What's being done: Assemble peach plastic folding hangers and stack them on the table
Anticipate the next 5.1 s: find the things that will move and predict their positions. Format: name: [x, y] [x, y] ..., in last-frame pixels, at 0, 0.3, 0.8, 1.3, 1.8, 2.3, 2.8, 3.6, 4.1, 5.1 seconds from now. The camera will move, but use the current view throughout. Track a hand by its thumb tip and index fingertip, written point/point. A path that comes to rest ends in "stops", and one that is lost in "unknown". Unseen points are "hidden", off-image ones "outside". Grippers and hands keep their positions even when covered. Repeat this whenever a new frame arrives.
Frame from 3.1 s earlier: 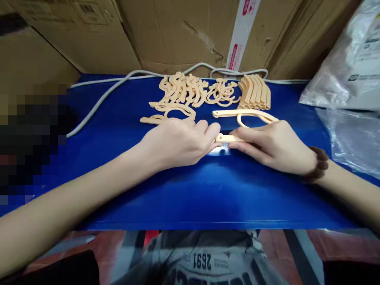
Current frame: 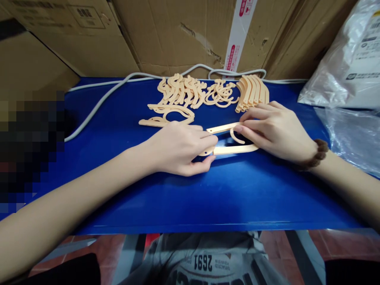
peach plastic folding hanger: [235, 138] [234, 137] [237, 136] [240, 134] [240, 135] [240, 135] [238, 136] [223, 144] [213, 144] [204, 144]
wavy peach plastic clip: [205, 153] [184, 117] [217, 129] [219, 128] [223, 136] [225, 138] [214, 144] [217, 130] [218, 128] [214, 131]
left hand: [211, 153]/[202, 152] [204, 149]/[202, 152] [201, 137]/[210, 144] [197, 134]/[213, 144] [212, 149]/[215, 147] [212, 149]/[218, 147] [211, 147]/[228, 139] [204, 132]/[216, 121] [210, 139]/[219, 120] [207, 124]/[205, 124]
right hand: [237, 130]/[240, 133] [238, 129]/[240, 131] [242, 123]/[242, 124] [244, 120]/[242, 118] [244, 121]/[243, 121] [244, 120]/[244, 123] [240, 125]/[241, 125] [232, 146]/[232, 146] [230, 152]/[224, 150] [229, 161]/[235, 154]

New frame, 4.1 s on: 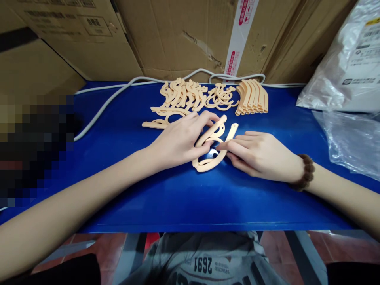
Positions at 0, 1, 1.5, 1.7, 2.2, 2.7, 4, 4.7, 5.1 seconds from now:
peach plastic folding hanger: [214, 146] [204, 146] [204, 145] [205, 144] [206, 145] [201, 133] [220, 139] [221, 140] [223, 141]
wavy peach plastic clip: hidden hidden hidden hidden [224, 93] [242, 135] [248, 129] [252, 136] [251, 142]
left hand: [211, 141]/[219, 123] [208, 127]/[206, 126] [202, 100]/[192, 101] [199, 104]/[193, 104] [216, 107]/[213, 116] [237, 148]/[231, 151] [230, 150]/[222, 150] [228, 146]/[218, 150] [228, 150]/[223, 149]
right hand: [229, 154]/[224, 152] [229, 163]/[235, 155] [230, 156]/[239, 154] [231, 155]/[240, 155] [240, 132]/[235, 103] [243, 128]/[234, 117] [243, 137]/[235, 128] [242, 142]/[242, 147] [243, 146]/[235, 145]

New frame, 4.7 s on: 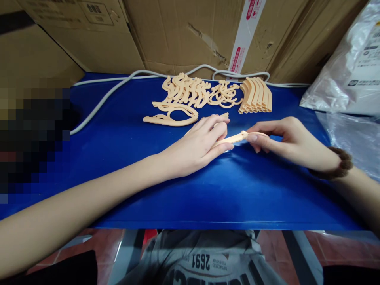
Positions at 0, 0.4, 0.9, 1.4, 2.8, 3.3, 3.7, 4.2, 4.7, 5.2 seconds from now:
peach plastic folding hanger: [224, 138] [226, 139] [226, 140] [226, 141] [227, 144] [222, 148] [213, 153] [213, 152] [213, 150] [219, 149]
wavy peach plastic clip: [256, 135] [255, 140] [247, 141] [246, 144] [254, 152] [251, 159] [246, 171] [231, 151] [221, 152] [235, 156]
left hand: [232, 144]/[221, 148] [231, 148]/[226, 148] [230, 150]/[226, 148] [230, 152]/[226, 150] [228, 154]/[226, 153] [234, 160]/[222, 154] [218, 142]/[227, 132] [222, 141]/[224, 135] [221, 135]/[225, 133] [216, 131]/[225, 128]
right hand: [247, 141]/[246, 146] [247, 145]/[238, 144] [246, 147]/[245, 140] [243, 148]/[252, 144] [242, 152]/[257, 158] [237, 165]/[256, 160] [232, 192]/[248, 169] [232, 178]/[228, 172] [238, 173]/[210, 162] [237, 168]/[220, 152]

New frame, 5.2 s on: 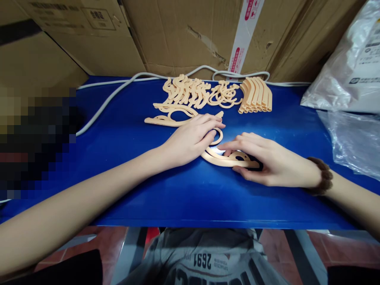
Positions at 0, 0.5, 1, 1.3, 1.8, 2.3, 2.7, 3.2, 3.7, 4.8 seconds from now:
peach plastic folding hanger: [218, 149] [217, 147] [219, 143] [218, 142] [224, 143] [227, 146] [230, 136] [231, 131] [228, 121] [174, 111]
wavy peach plastic clip: hidden hidden hidden hidden [217, 132] [214, 148] [213, 139] [212, 137] [207, 127] hidden
wavy peach plastic clip: [234, 155] [236, 155] [234, 146] [234, 135] [231, 131] [216, 135] [215, 128] hidden hidden hidden
left hand: [216, 130]/[225, 128] [217, 124]/[225, 125] [210, 126]/[222, 125] [208, 127]/[222, 127] [209, 136]/[227, 125] [225, 161]/[232, 123] [222, 152]/[231, 114] [221, 151]/[232, 112] [216, 138]/[230, 101] [169, 124]/[173, 96]
right hand: [237, 167]/[219, 152] [240, 165]/[219, 153] [244, 153]/[223, 146] [244, 140]/[232, 130] [237, 145]/[233, 130] [231, 169]/[218, 138] [245, 131]/[246, 128] [246, 127]/[253, 138] [251, 121]/[256, 139] [235, 153]/[228, 136]

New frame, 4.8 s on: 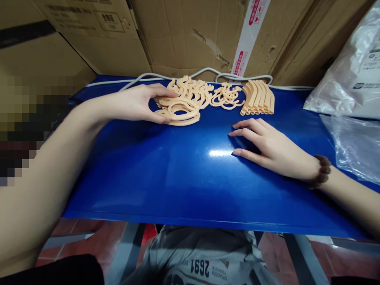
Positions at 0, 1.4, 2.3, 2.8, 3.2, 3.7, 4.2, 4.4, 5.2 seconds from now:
left hand: [172, 123]/[177, 96] [172, 124]/[178, 99] [175, 124]/[177, 99] [173, 124]/[178, 96] [160, 123]/[165, 90] stops

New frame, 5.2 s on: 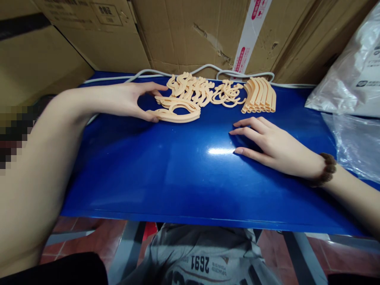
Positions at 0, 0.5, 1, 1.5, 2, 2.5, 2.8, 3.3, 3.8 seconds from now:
peach plastic hanger hook: hidden hidden hidden hidden hidden hidden [239, 91] [235, 90] [234, 108]
left hand: [161, 119]/[167, 87] [161, 119]/[167, 88] [157, 121]/[162, 85] [210, 129]/[221, 106] [220, 152]/[229, 134] [220, 152]/[228, 136] [220, 152]/[227, 137] [219, 153]/[228, 137] [220, 146]/[233, 121]
right hand: [236, 152]/[230, 135] [237, 151]/[230, 135] [237, 151]/[230, 135] [237, 152]/[233, 135] [237, 151]/[235, 137] [242, 109]/[243, 108] [233, 92]/[237, 94] [231, 93]/[234, 95] [237, 122]/[238, 125]

